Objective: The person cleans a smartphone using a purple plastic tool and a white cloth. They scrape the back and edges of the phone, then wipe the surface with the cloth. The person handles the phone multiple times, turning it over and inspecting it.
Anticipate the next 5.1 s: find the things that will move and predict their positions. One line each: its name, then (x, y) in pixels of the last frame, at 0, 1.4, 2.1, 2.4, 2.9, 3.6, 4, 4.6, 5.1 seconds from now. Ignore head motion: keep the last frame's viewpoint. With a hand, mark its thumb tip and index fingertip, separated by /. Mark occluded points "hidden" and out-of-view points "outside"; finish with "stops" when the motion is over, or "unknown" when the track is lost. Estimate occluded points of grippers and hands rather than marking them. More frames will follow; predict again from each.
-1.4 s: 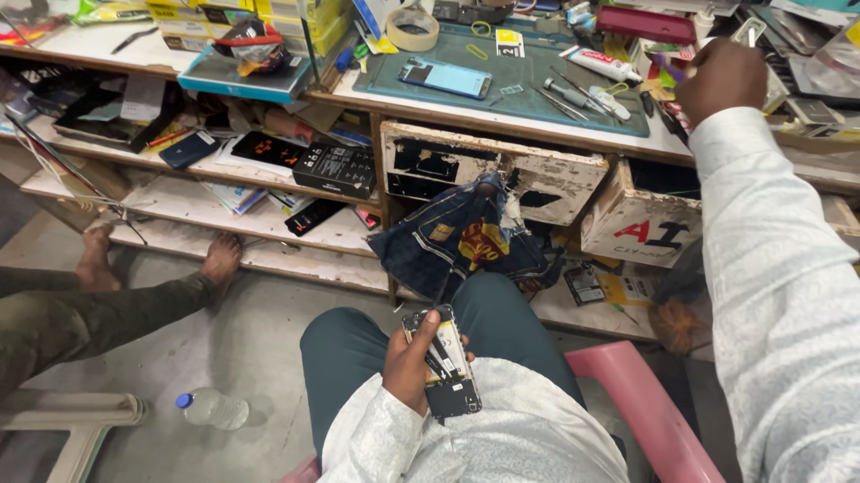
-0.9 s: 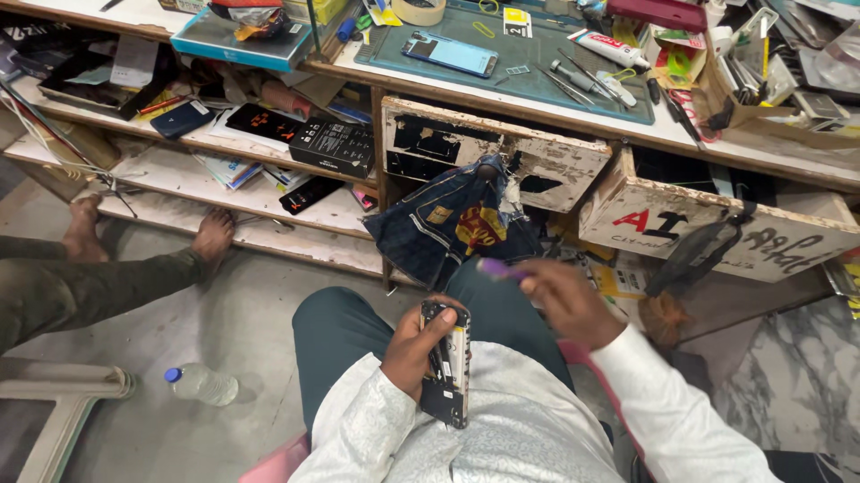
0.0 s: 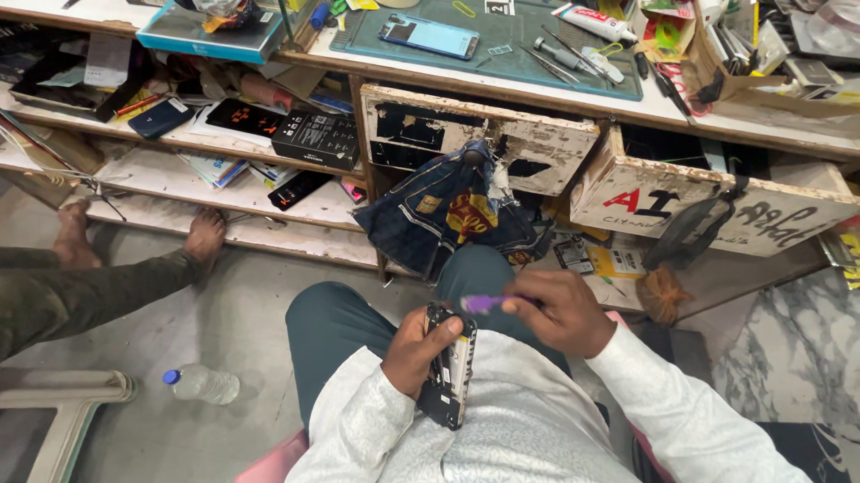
purple plastic toothbrush: (500, 303) (489, 291) (478, 332) (475, 340) (477, 349) (481, 365) (478, 324) (487, 298) (461, 318)
black opened smartphone body: (449, 366) (447, 367) (444, 364) (442, 361) (444, 365) (440, 368) (433, 357) (450, 360) (426, 331)
left hand: (460, 322)/(464, 332) (478, 359)/(462, 338) (423, 298)/(452, 316) (421, 296)/(448, 316) (422, 296)/(448, 321) (423, 300)/(443, 318) (414, 293)/(438, 310) (413, 307)/(483, 321) (440, 359)/(444, 301)
right hand: (504, 309)/(509, 301) (489, 303)/(490, 291) (484, 337)/(479, 332) (482, 343)/(481, 339) (480, 359)/(480, 355) (487, 373)/(486, 365) (484, 338)/(479, 328) (467, 318)/(457, 304) (462, 319)/(493, 323)

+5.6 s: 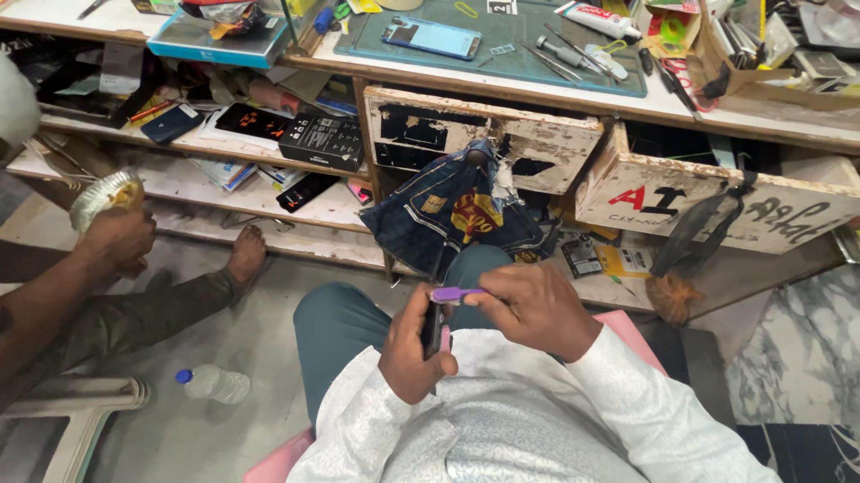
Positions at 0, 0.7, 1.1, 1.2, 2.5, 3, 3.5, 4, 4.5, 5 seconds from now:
purple plastic toothbrush: (465, 294) (453, 336) (453, 306) (454, 317) (485, 303) (475, 347) (491, 313) (454, 288) (449, 290) (446, 295)
black opened smartphone body: (434, 333) (435, 321) (426, 330) (432, 335) (429, 316) (422, 318) (419, 314) (428, 323) (431, 335) (431, 340)
left hand: (454, 365)/(447, 300) (449, 365)/(444, 309) (447, 358)/(443, 302) (444, 359)/(449, 307) (448, 316)/(438, 297) (440, 314)/(435, 300) (436, 316)/(436, 297) (410, 280)/(438, 286) (413, 273)/(441, 292) (404, 277)/(435, 310)
right hand: (471, 304)/(498, 305) (463, 340)/(485, 330) (461, 315)/(480, 312) (461, 321)/(484, 316) (450, 342)/(456, 323) (450, 341)/(431, 320) (440, 339)/(449, 329) (465, 298)/(460, 306) (456, 298)/(454, 291) (457, 301)/(457, 296)

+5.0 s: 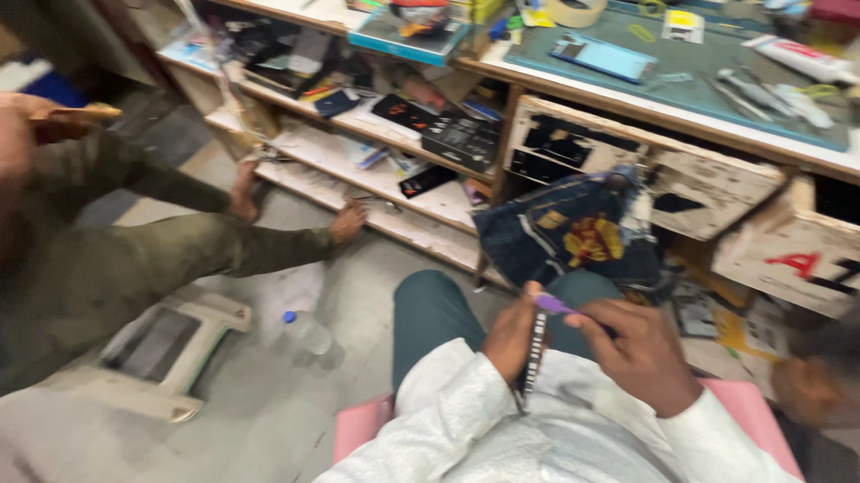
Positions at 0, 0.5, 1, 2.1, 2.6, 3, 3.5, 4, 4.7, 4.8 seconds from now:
purple plastic toothbrush: (566, 311) (538, 369) (544, 355) (520, 345) (518, 377) (511, 386) (524, 350) (525, 360) (549, 361) (540, 358)
black opened smartphone body: (535, 352) (523, 343) (522, 339) (492, 351) (495, 350) (488, 352) (466, 337) (477, 329) (519, 350) (516, 349)
left hand: (524, 283)/(544, 324) (516, 275)/(532, 319) (515, 271)/(531, 320) (476, 279)/(507, 315) (474, 289)/(499, 338) (471, 285)/(497, 331) (430, 279)/(476, 310) (440, 291)/(480, 298) (537, 401)/(537, 300) (560, 408)/(549, 327)
right hand: (577, 320)/(577, 316) (553, 375)/(558, 370) (550, 363)/(551, 359) (534, 353)/(541, 343) (526, 385)/(528, 380) (525, 392)/(524, 387) (520, 363)/(522, 357) (516, 371)/(515, 344) (540, 346)/(533, 329) (538, 351)/(524, 329)

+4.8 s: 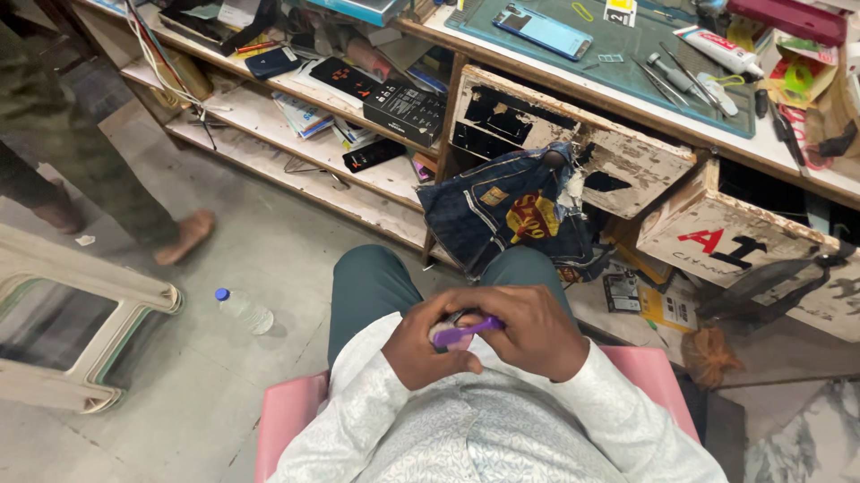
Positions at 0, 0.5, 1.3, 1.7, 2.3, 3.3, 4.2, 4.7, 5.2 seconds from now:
purple plastic toothbrush: (469, 330) (465, 335) (472, 308) (468, 336) (465, 338) (495, 283) (491, 280) (454, 301) (467, 286)
left hand: (487, 378)/(480, 300) (465, 325)/(447, 285) (469, 328)/(452, 293) (464, 330)/(448, 289) (463, 334)/(448, 290) (468, 329)/(456, 296) (467, 341)/(473, 286) (450, 312)/(450, 269) (458, 320)/(460, 275)
right hand: (468, 324)/(454, 302) (474, 341)/(484, 335) (475, 319)/(483, 314) (472, 349)/(477, 347) (473, 346)/(472, 341) (480, 297)/(489, 296) (467, 310)/(470, 278) (463, 305)/(474, 308) (475, 291)/(489, 295)

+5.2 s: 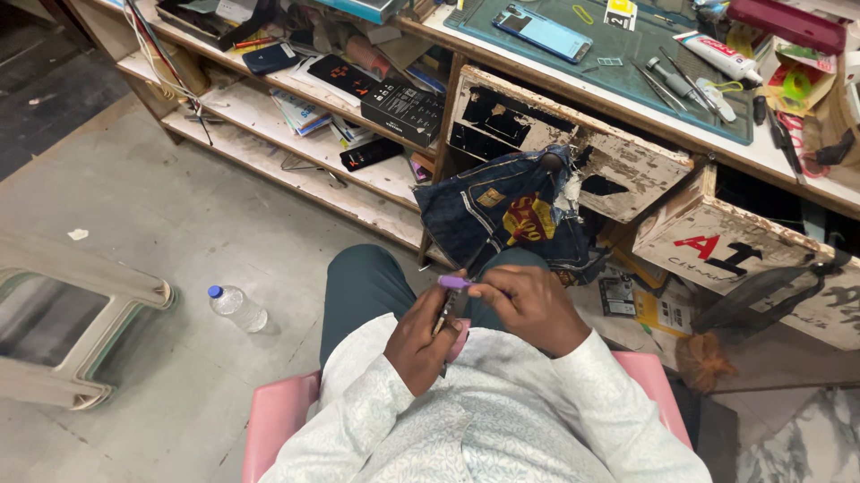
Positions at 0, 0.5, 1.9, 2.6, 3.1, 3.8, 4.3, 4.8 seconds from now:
purple plastic toothbrush: (465, 284) (452, 311) (460, 290) (464, 294) (465, 289) (463, 285) (477, 279) (472, 282)
black opened smartphone body: (443, 313) (442, 303) (436, 314) (440, 322) (436, 317) (438, 313) (424, 323) (420, 323)
left hand: (455, 319)/(457, 273) (449, 317)/(449, 268) (445, 323)/(450, 270) (445, 331)/(450, 278) (446, 333)/(451, 276) (445, 327)/(450, 270) (428, 308)/(433, 261) (403, 284)/(422, 256)
right hand: (473, 290)/(486, 294) (459, 314)/(484, 314) (469, 294)/(469, 299) (464, 299)/(476, 302) (470, 298)/(476, 300) (471, 292)/(482, 307) (469, 288)/(476, 295) (459, 294)/(463, 287)

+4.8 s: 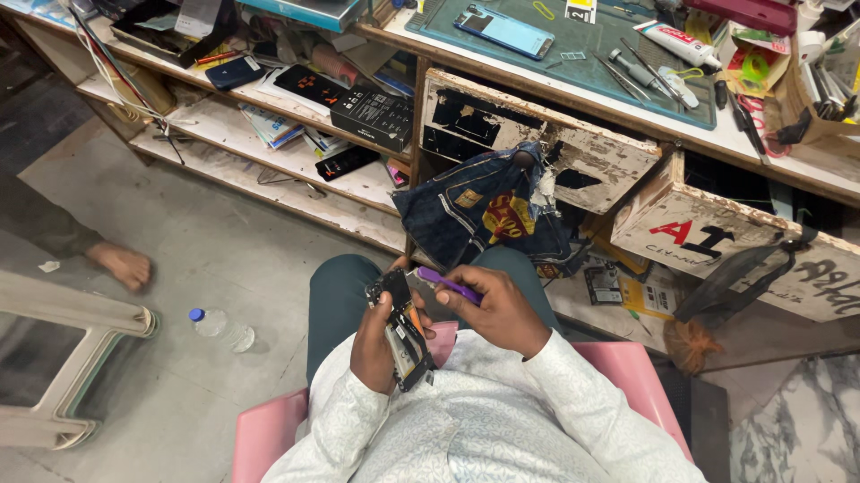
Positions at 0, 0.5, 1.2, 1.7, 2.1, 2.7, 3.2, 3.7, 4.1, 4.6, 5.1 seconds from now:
purple plastic toothbrush: (450, 284) (429, 301) (441, 299) (472, 270) (629, 43) (621, 32) (613, 31) (572, 7) outside (500, 163) (444, 299)
black opened smartphone body: (402, 330) (402, 322) (416, 304) (441, 282) (595, 33) (595, 48) (595, 45) (567, 48) stops
light blue phone back cover: (504, 31) (504, 31) (504, 31) (504, 31) (504, 31) (504, 31) (504, 31) (504, 31) (490, 25) (417, 164) (377, 297)
left hand: (380, 293)/(399, 262) (369, 289)/(383, 260) (379, 289)/(384, 255) (382, 289)/(391, 254) (406, 292)/(425, 275) (408, 293)/(429, 280) (416, 298)/(438, 289) (421, 300)/(441, 292) (428, 303)/(445, 294) (391, 276)/(400, 240) (329, 286)/(356, 234)
right hand: (437, 298)/(442, 289) (415, 352)/(411, 286) (428, 353)/(419, 289) (453, 321)/(451, 278) (593, 75)/(597, 94) (595, 62)/(638, 81) (587, 77)/(632, 79) (545, 50)/(579, 42) (510, 54)/(539, 14) (458, 209)/(482, 139) (417, 327)/(431, 272)

